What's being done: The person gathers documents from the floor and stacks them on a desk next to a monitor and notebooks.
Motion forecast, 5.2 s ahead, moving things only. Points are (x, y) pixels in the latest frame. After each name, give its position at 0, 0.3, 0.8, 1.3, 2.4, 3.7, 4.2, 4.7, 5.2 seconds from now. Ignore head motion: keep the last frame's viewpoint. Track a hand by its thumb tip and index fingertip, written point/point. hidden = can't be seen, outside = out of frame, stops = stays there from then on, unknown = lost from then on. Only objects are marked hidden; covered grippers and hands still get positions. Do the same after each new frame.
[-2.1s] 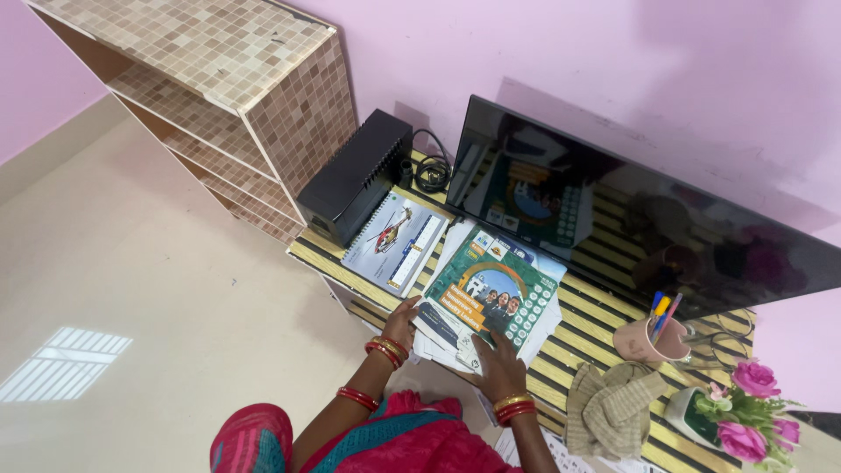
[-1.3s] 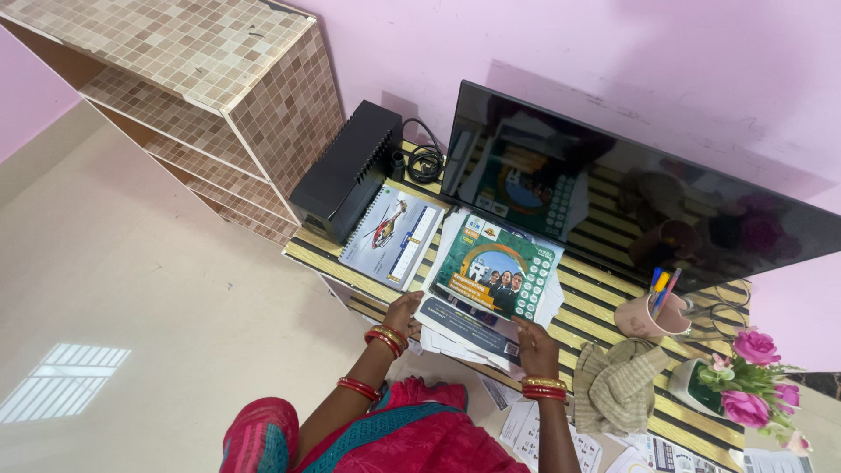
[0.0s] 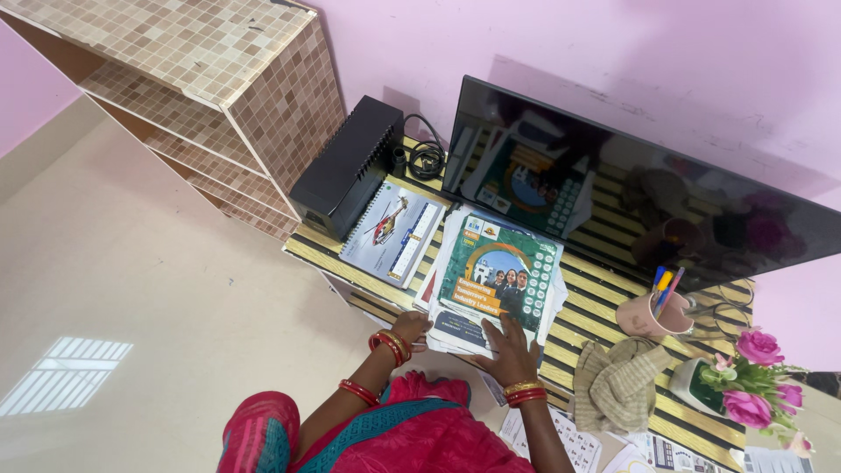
left hand: (432, 323)/(431, 323) (433, 317)/(432, 315) (425, 310)/(422, 305) (435, 292)/(428, 282) (425, 297)/(427, 279) stops
right hand: (472, 361)/(485, 321) (469, 360)/(485, 318) (476, 355)/(486, 319) (532, 321)/(555, 315) (541, 319)/(556, 306) (543, 309)/(546, 301) (548, 290)/(555, 275) stops

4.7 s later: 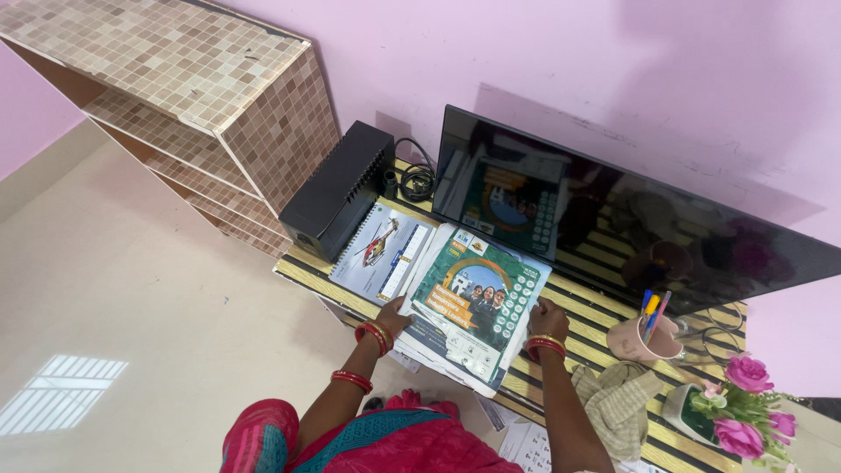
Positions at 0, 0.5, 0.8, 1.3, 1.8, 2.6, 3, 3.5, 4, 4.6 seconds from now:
right hand: (534, 308)/(538, 297) (534, 305)/(537, 295) (540, 297)/(540, 296) (540, 296)/(546, 296) (551, 288)/(551, 295) (548, 297)/(546, 298) (541, 295)/(538, 296) (544, 298)/(545, 298) (511, 338)/(522, 334) (502, 350)/(512, 343)

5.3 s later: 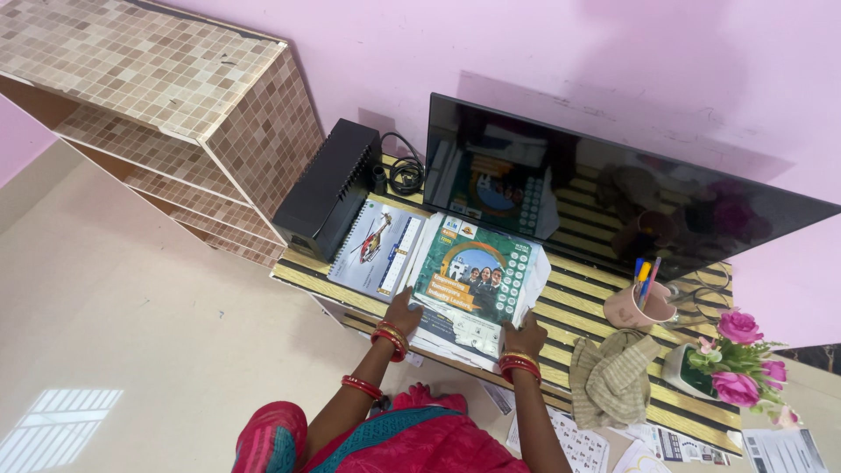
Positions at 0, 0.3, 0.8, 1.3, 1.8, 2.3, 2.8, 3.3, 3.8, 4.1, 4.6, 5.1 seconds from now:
left hand: (422, 307)/(409, 287) (424, 307)/(418, 294) (421, 303)/(408, 285) (417, 303)/(406, 287) (415, 301)/(406, 281) (397, 301)/(371, 272) (410, 307)/(390, 276) (432, 352)/(448, 314) (437, 354)/(447, 320) (436, 354)/(444, 318) (432, 360)/(437, 320) (449, 367)/(464, 337)
right hand: (504, 321)/(519, 317) (500, 323)/(518, 313) (517, 291)/(534, 286) (512, 281)/(527, 270) (497, 307)/(512, 290) (521, 317)/(528, 308) (518, 321)/(531, 312) (483, 361)/(495, 328) (481, 360)/(497, 332) (482, 359)/(505, 333) (497, 397)/(520, 381) (523, 467)/(548, 462)

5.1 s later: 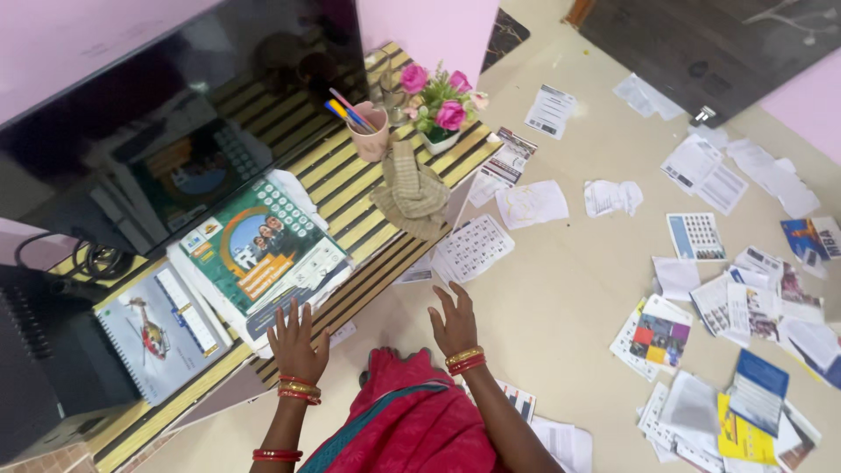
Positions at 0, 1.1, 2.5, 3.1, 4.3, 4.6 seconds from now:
left hand: (328, 327)/(307, 301) (521, 302)/(540, 279) (552, 445)/(576, 431) outside/(552, 463) outside outside/(512, 459)
right hand: (431, 308)/(437, 286) outside outside outside outside outside

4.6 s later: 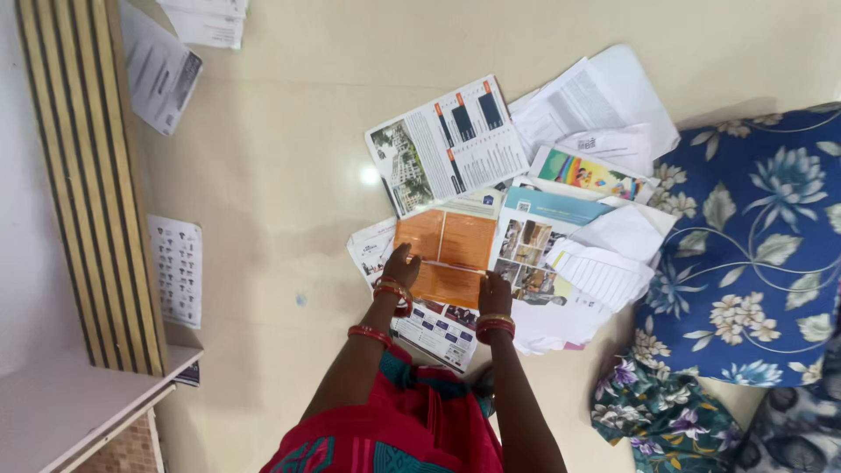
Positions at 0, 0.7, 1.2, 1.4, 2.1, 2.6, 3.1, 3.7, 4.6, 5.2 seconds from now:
orange brochure: (447, 252) (474, 227) (524, 215) (524, 217) (510, 219) (486, 198) (447, 208) (424, 208) (470, 199) (482, 155)
white brochure with building photo: (447, 145) (447, 145) (447, 145) (462, 95) (442, 180) (423, 174) (444, 270) (425, 266) (409, 263) (409, 255)
white sheet with QR codes: hidden hidden hidden hidden hidden hidden hidden (495, 170) (426, 186) (436, 186)
left hand: (421, 251)/(411, 237) (430, 208)/(429, 202) (446, 176)/(436, 130) (438, 172)/(435, 130) (462, 247)/(469, 233) (414, 188)/(401, 179) (411, 220)/(408, 215) (391, 221)/(387, 216) (390, 208)/(396, 210) (404, 208)/(400, 194)
right hand: (482, 274)/(488, 269) (508, 235)/(510, 234) (558, 242)/(559, 238) (558, 241)/(560, 235) (547, 245)/(550, 235) (515, 218)/(520, 212) (488, 224)/(494, 216) (481, 199)/(499, 189) (405, 232)/(413, 200) (495, 217)/(531, 201)

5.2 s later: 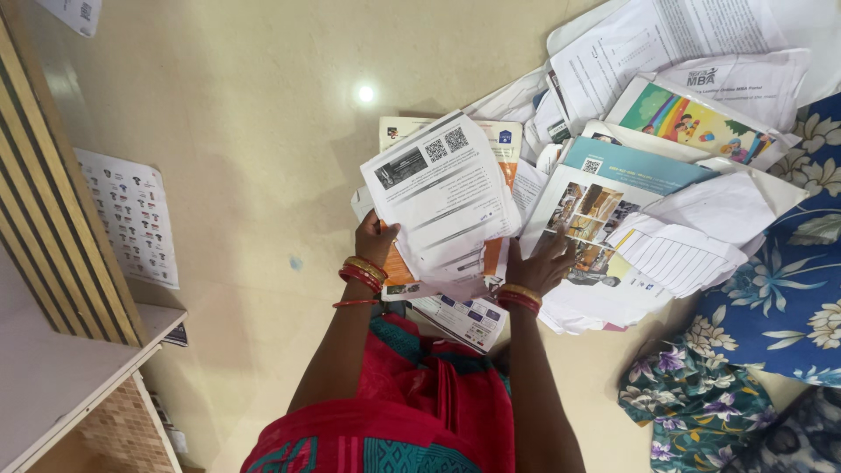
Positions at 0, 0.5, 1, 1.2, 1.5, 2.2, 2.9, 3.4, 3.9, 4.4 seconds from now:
orange brochure: (499, 164) (450, 207) hidden hidden hidden hidden (321, 232) (459, 364) outside outside
white brochure with building photo: (405, 290) (423, 287) hidden hidden hidden hidden hidden outside outside outside
white sheet with QR codes: (440, 200) (380, 195) (383, 198) (388, 197) (387, 193) (377, 191) (284, 261) (382, 345) (412, 430) outside
teal brochure: (594, 219) (629, 179) (433, 220) (439, 221) (457, 209) (451, 199) (523, 364) (540, 388) outside outside
Campus Infrastructure leaflet: hidden (607, 227) (502, 205) (521, 210) (562, 203) (550, 191) (550, 191) hidden hidden hidden
left hand: (397, 225)/(393, 206) (394, 217)/(390, 206) (400, 223)/(393, 218) (398, 227)/(392, 220) (399, 223)/(393, 215) (389, 226)/(385, 210) (252, 292)/(239, 272) (322, 366)/(312, 331) outside/(301, 391) outside
right hand: (514, 244)/(561, 227) (557, 278)/(570, 245) (505, 292)/(504, 272) (575, 288)/(562, 268) (591, 287)/(589, 267) (507, 262)/(542, 253) (562, 401)/(579, 387) (524, 423)/(537, 417) outside outside

